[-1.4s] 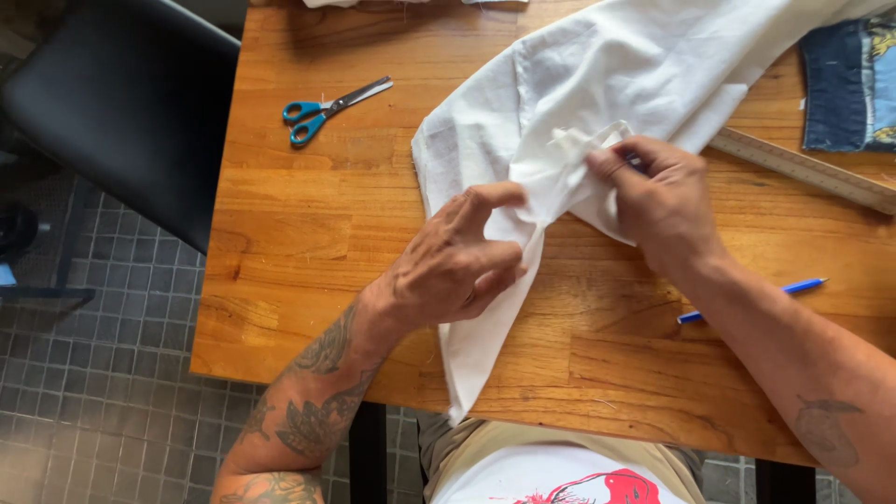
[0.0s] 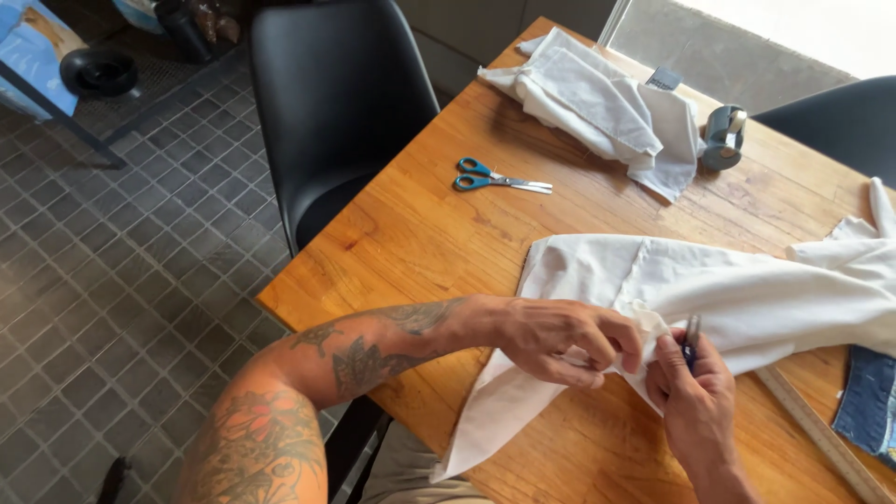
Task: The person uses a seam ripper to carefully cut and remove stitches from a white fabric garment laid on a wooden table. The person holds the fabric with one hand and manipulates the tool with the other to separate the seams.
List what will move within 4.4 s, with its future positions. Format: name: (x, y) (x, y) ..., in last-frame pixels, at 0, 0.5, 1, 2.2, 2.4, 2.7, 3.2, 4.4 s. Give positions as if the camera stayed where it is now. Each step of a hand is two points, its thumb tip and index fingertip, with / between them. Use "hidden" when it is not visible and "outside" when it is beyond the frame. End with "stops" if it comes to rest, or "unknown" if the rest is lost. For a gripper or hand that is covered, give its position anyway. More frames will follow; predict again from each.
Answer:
white fabric garment: (679, 297) (665, 283) (664, 287) (645, 285) (644, 285) (644, 284) (644, 286) (650, 289)
small dark thread snips (seam ripper): (690, 344) (676, 326) (586, 396) (583, 390) (580, 389) (581, 389) (579, 391) (577, 384)
left hand: (601, 381)/(578, 372) (583, 362)/(555, 351) (571, 346)/(543, 336) (560, 352)/(544, 349) (561, 353)/(545, 351) (557, 354)/(541, 349) (550, 357)/(543, 361) (545, 378)/(537, 368)
right hand: (663, 340)/(665, 348) (651, 315)/(646, 320) (590, 377)/(580, 409) (584, 380)/(582, 414) stops

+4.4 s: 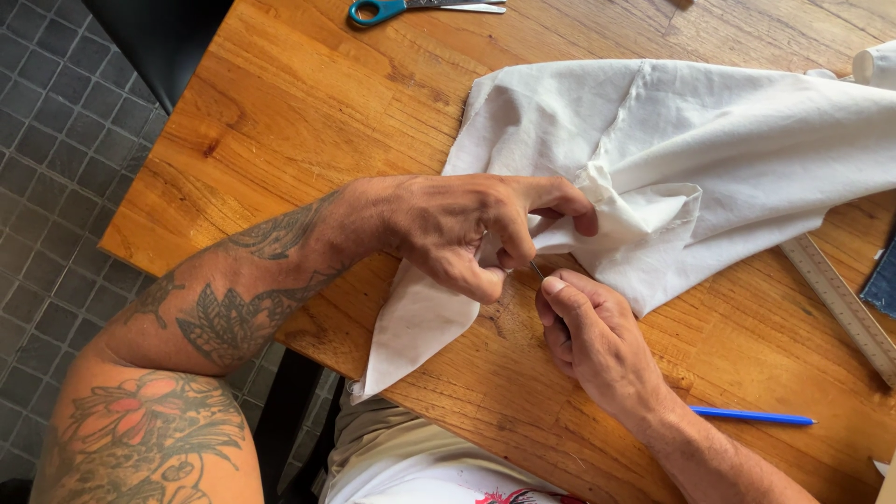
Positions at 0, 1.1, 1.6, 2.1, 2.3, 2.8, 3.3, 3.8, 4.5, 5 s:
white fabric garment: (651, 160) (654, 163) (679, 157) (683, 164) (688, 165) (683, 160) (671, 158) (680, 159) stops
small dark thread snips (seam ripper): (549, 288) (620, 278) (764, 193) (722, 200) (724, 205) (742, 199) (696, 229) (548, 257) (542, 261) (537, 262)
left hand: (502, 302)/(491, 289) (495, 285)/(478, 280) (533, 263)/(488, 247) (554, 283)/(509, 270) (576, 301)/(519, 277) (577, 291)/(538, 281) (554, 266)/(520, 257) (545, 259)/(519, 249) (542, 261)/(504, 257) (540, 269)/(506, 263)
right hand: (552, 280)/(558, 323) (573, 265)/(619, 237) (712, 185)/(713, 199) (678, 200)/(678, 195) (680, 205)/(678, 196) (702, 190)/(696, 187) (670, 233)/(662, 220) (554, 265)/(546, 294) (549, 262)/(556, 310) (544, 263)/(569, 310)

